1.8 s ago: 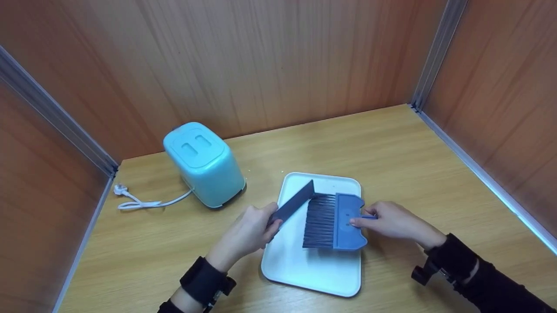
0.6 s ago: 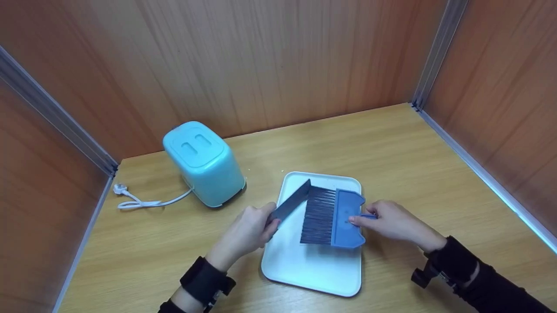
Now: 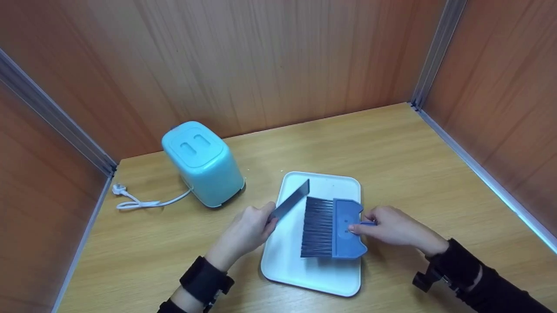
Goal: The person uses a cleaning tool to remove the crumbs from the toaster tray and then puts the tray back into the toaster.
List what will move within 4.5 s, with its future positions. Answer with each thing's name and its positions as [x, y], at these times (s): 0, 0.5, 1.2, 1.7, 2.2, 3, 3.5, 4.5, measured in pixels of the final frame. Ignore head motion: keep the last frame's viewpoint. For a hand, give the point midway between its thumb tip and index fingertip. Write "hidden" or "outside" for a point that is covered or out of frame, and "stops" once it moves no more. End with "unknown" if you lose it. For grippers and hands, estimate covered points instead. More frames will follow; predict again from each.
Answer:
blue hand brush: [340, 228] [338, 226] [340, 216] [340, 217] [342, 227] [341, 218] [343, 208] [354, 167]
right hand: [356, 231] [355, 228] [359, 220] [358, 221] [357, 230] [359, 222] [363, 214] [367, 179]

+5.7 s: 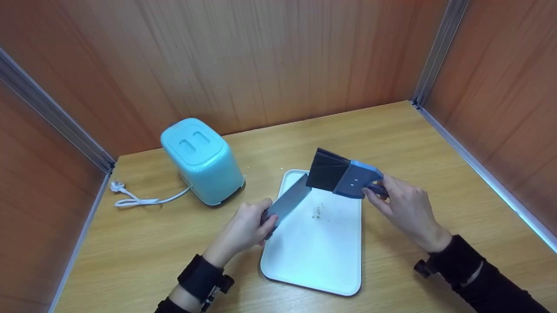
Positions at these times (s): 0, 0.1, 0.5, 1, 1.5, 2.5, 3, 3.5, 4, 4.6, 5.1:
blue hand brush: [348, 177] [346, 178] [346, 178] [342, 185] [348, 179] [344, 183] [350, 187] [334, 241] [326, 236] [337, 219] [340, 210]
right hand: [366, 188] [365, 190] [367, 193] [364, 198] [370, 194] [366, 197] [370, 201] [357, 236] [349, 234] [358, 224] [363, 217]

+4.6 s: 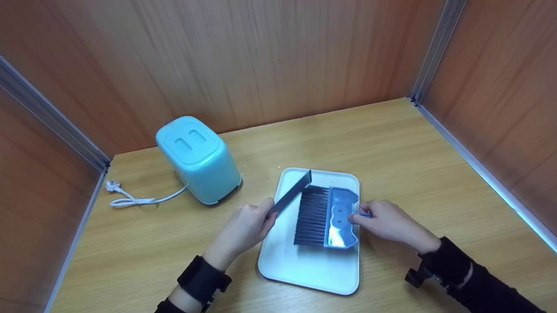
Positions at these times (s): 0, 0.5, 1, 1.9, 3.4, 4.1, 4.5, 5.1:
blue hand brush: [333, 217] [336, 208] [337, 207] [332, 214] [333, 220] [334, 210] [334, 205] [352, 160]
right hand: [353, 221] [359, 214] [359, 214] [353, 219] [354, 225] [356, 217] [357, 212] [366, 184]

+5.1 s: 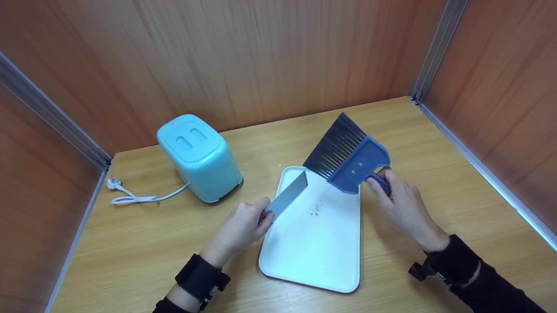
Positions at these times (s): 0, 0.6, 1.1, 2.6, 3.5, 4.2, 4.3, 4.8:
blue hand brush: [352, 159] [343, 171] [340, 170] [336, 176] [339, 188] [335, 182] [336, 184] [362, 171]
right hand: [367, 183] [361, 184] [359, 185] [361, 194] [363, 197] [362, 196] [361, 197] [384, 187]

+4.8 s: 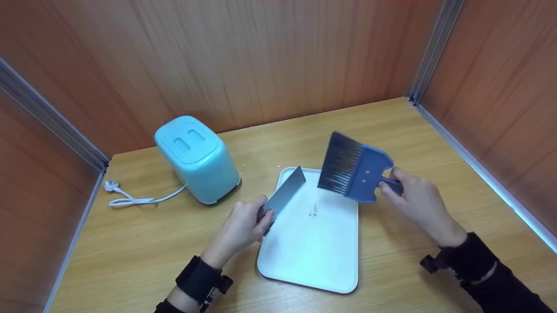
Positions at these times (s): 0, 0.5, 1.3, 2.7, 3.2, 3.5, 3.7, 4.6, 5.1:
blue hand brush: [360, 171] [391, 156] [403, 167] stops
metal toaster crumb tray: [283, 193] [281, 196] [280, 195] [279, 188] [276, 179] [278, 174] [281, 172] [286, 171] [283, 176]
left hand: [269, 215] [269, 215] [271, 212] [270, 202] [270, 192] [269, 183] [271, 180] [284, 194] [282, 193]
right hand: [382, 188] [410, 177] [417, 183] [415, 178] [375, 175] [337, 180] [317, 186] [283, 186] [280, 191]

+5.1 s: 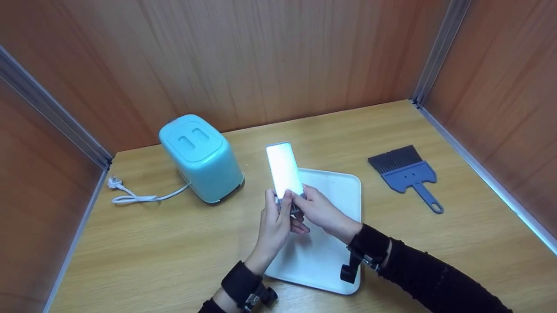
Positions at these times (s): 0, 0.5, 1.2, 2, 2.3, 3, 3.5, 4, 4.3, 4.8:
metal toaster crumb tray: [285, 176] [282, 180] [270, 197] [257, 212] [252, 214] [244, 215] [241, 212] [242, 211] [241, 210] [238, 207]
left hand: [285, 193] [263, 186] [240, 192] [211, 170] [206, 166] stops
right hand: [282, 191] [279, 192] [270, 212] [257, 225] [252, 227] [244, 225] [241, 221] [241, 218] [241, 218] [238, 215]

